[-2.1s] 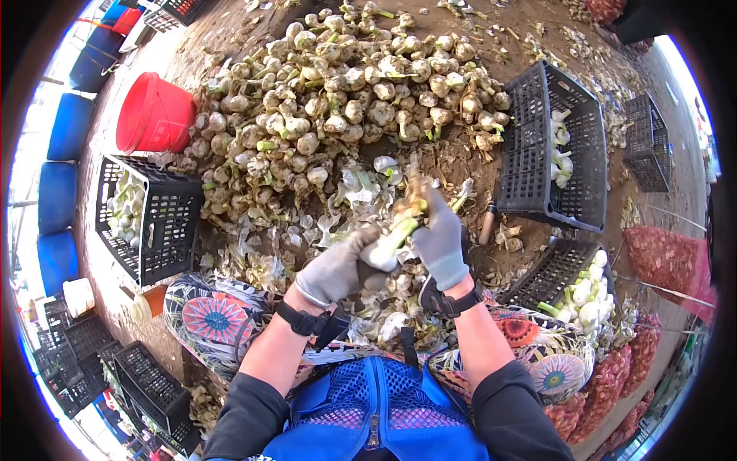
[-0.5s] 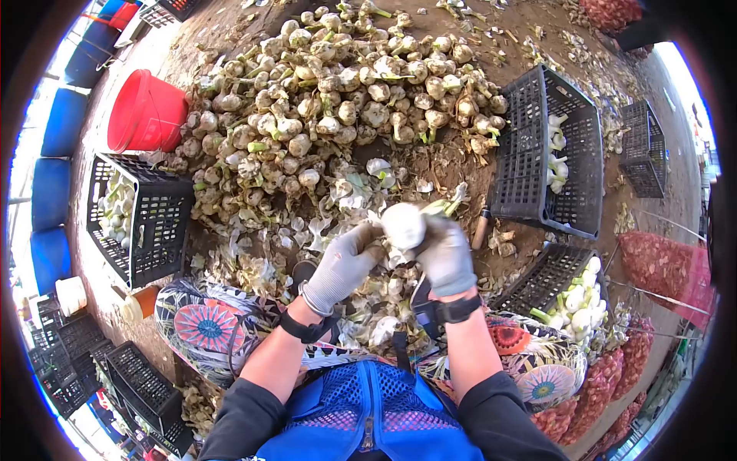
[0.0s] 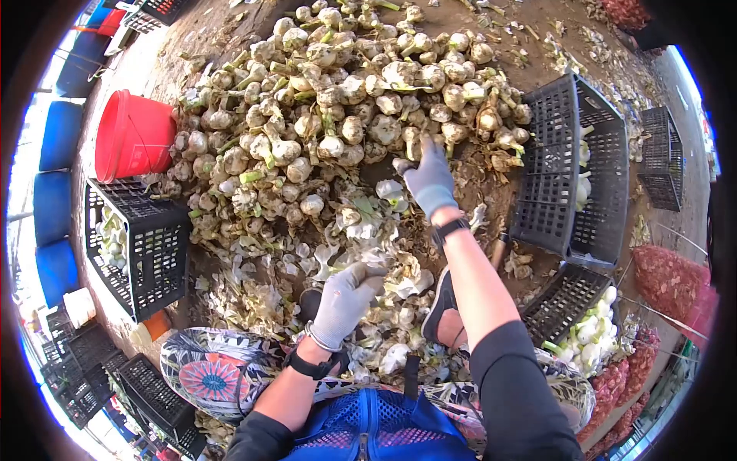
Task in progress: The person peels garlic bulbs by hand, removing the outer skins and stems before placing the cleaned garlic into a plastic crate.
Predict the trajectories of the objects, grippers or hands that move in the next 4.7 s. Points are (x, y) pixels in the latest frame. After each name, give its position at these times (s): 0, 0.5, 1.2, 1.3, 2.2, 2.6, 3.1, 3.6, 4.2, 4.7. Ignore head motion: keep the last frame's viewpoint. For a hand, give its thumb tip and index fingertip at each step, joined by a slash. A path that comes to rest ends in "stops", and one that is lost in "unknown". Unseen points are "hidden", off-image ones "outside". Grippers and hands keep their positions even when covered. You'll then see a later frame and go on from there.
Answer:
small garlic bulb: (412, 141) (365, 248) (363, 255) (358, 259) (428, 245) (442, 232) (474, 216) hidden hidden hidden
garlic bulb with long green stem: hidden (418, 154) (418, 154) (418, 154) (418, 154) (418, 154) hidden hidden (418, 153) (393, 196)
left hand: (380, 280)/(384, 272) (370, 263)/(357, 230) (353, 284)/(362, 261) (333, 278)/(358, 264) (396, 378)/(392, 373) (404, 360)/(395, 341) (411, 397)/(386, 351) (80, 345)/(86, 331) (350, 241)/(352, 237) (406, 186)/(399, 177)
right hand: (410, 162)/(430, 138) (392, 234)/(380, 226) (385, 277)/(379, 258) (384, 288)/(377, 267) (423, 299)/(428, 273) (462, 286)/(463, 288) (505, 321)/(490, 293) unknown

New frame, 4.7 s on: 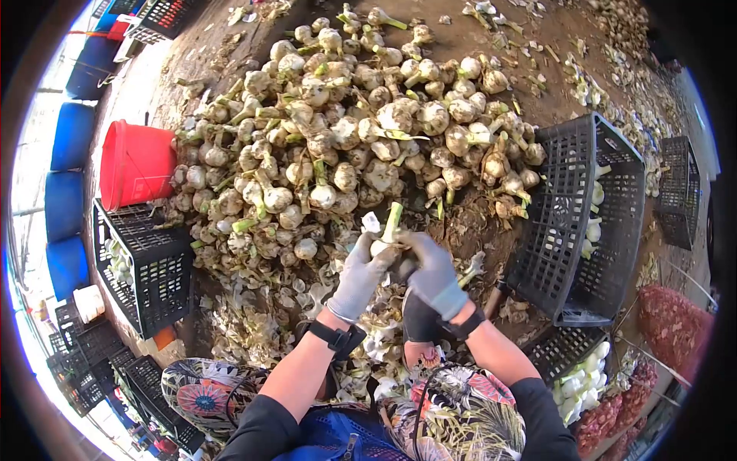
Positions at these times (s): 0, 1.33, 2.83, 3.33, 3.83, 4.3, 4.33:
garlic bulb with long green stem: (385, 248) (422, 290) (631, 274) hidden hidden hidden hidden
large garlic bulb with green stem: (456, 176) (456, 176) (456, 176) (451, 203) (424, 258) (417, 266) (417, 266)
left hand: (392, 250)/(389, 234) (415, 267)/(422, 261) (423, 308)/(418, 292) (423, 278)/(413, 271) (431, 273)/(414, 243) (425, 284)/(417, 254) (425, 284)/(417, 253)
right hand: (406, 258)/(400, 238) (457, 296)/(443, 269) (525, 212)/(512, 190) (461, 208)/(455, 183) (438, 251)/(430, 232) (444, 259)/(439, 255) (445, 259)/(439, 253)

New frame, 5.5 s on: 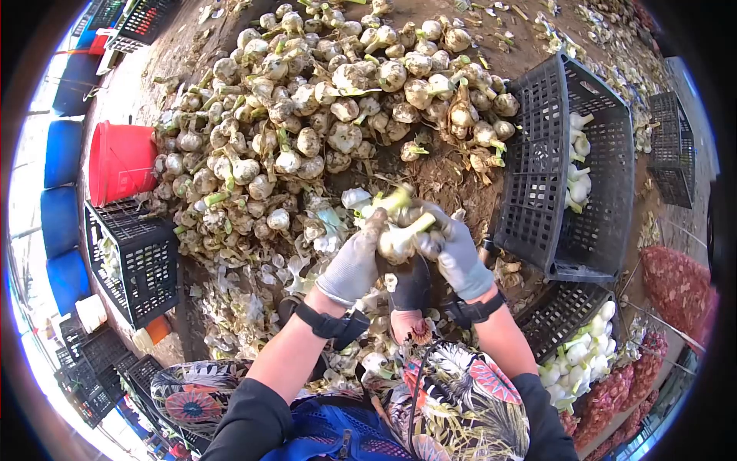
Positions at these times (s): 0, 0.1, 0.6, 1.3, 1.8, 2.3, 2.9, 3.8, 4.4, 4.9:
large garlic bulb with green stem: (396, 244) (403, 237) (409, 219) (419, 225) (399, 234) (393, 239) (400, 257) (434, 246) (434, 242) (440, 235)
left hand: (394, 231)/(392, 210) (383, 221)/(386, 207) (387, 231)/(383, 228) (388, 267)/(387, 249) (407, 245)/(388, 208) (386, 234)/(393, 220) (384, 229)/(405, 223) (385, 275)/(373, 255) (429, 314)/(418, 313) (412, 277)/(414, 262)
right hand: (424, 235)/(418, 208) (428, 228)/(423, 210) (425, 232)/(427, 215) (440, 226)/(439, 213) (427, 222)/(423, 214) (421, 235)/(413, 224) (416, 249)/(411, 214) (449, 222)/(439, 215) (456, 215)/(443, 222) (466, 207)/(459, 214)

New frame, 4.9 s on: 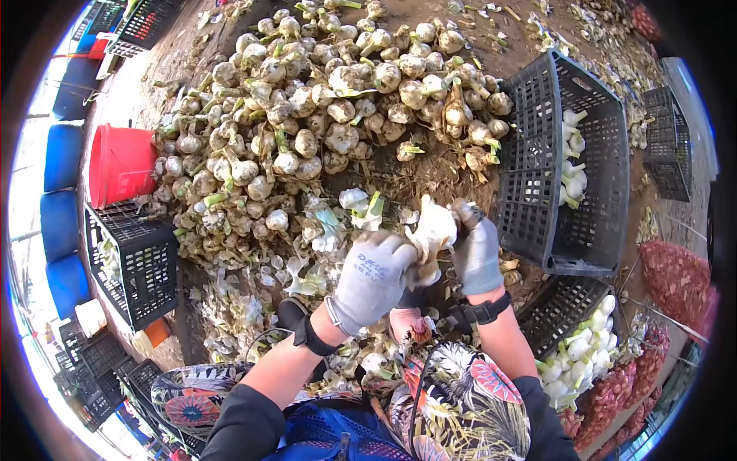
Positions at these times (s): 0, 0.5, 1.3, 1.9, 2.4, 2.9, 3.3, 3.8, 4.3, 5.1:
large garlic bulb with green stem: (435, 228) (561, 228) hidden hidden hidden hidden hidden hidden hidden hidden
dirty garlic bulb with stem: (476, 158) (476, 158) (400, 229) (390, 223) (394, 229) (392, 235) (398, 262) (441, 218) (465, 216) hidden
left hand: (410, 272)/(411, 257) (408, 267)/(400, 268) (405, 242)/(396, 204) (398, 236)/(389, 205) (395, 238)/(394, 211) (386, 219)/(396, 213) (392, 235)/(421, 248) (352, 248)/(357, 251) (403, 282)/(400, 277) (374, 376)/(362, 341)
right hand: (461, 202)/(455, 209) (547, 219)/(528, 201) (423, 236)/(417, 211) (423, 216)/(413, 213) (416, 227)/(413, 226) (416, 235)/(411, 227) (415, 235)/(416, 213) (465, 209)/(463, 207) (515, 217)/(500, 205) unknown

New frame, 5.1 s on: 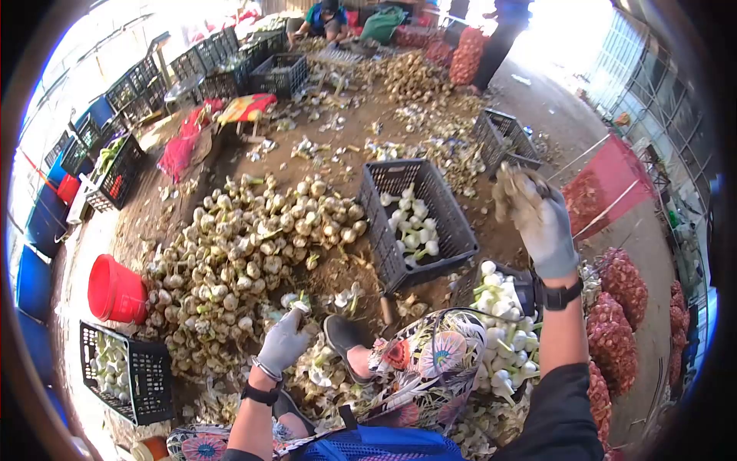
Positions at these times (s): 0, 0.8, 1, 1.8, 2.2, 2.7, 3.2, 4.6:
garlic bulb with dry brown stem: (330, 227) (330, 227) (330, 227) (330, 227) (330, 227) (333, 269) (316, 279) (343, 285)
left hand: (314, 326)/(304, 317) (299, 325)/(293, 323) (290, 327)/(284, 326) (307, 313)/(302, 314) (308, 307)/(304, 309) (323, 285)/(313, 272) (321, 280)/(312, 270) (323, 309)/(320, 309)
right hand: (525, 178)/(507, 172) (449, 243)/(446, 251) (426, 236)/(426, 239) (422, 254)/(424, 256) (352, 256)/(346, 244) (337, 266)/(336, 261) (328, 279)/(330, 282) (355, 276)/(354, 277)

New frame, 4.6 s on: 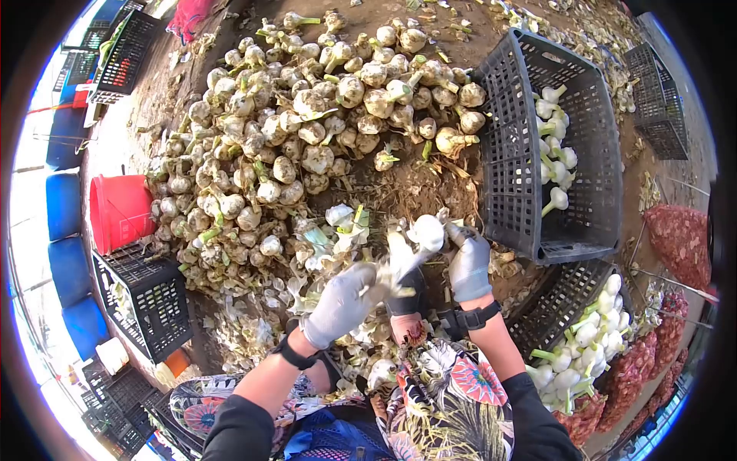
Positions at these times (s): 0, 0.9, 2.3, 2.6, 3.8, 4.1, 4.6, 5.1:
garlic bulb with dry brown stem: (427, 233) (403, 235) hidden hidden hidden hidden hidden hidden
garlic bulb with yellow-green stem: (449, 141) (449, 141) (390, 227) (375, 241) (381, 271) (389, 263) (429, 229) (572, 231)
left hand: (384, 290)/(380, 285) (400, 254)/(389, 262) (397, 235)/(381, 198) (371, 241)/(365, 216) (367, 243)/(389, 260) (365, 243)/(395, 251) (366, 305)/(349, 297) (364, 257)/(363, 251)
right hand: (451, 223)/(448, 218) (426, 236)/(427, 232) (421, 206)/(414, 195) (434, 214)/(430, 216) (407, 254)/(389, 237) (430, 244)/(427, 226) (451, 221)/(446, 220) (548, 218)/(523, 194)

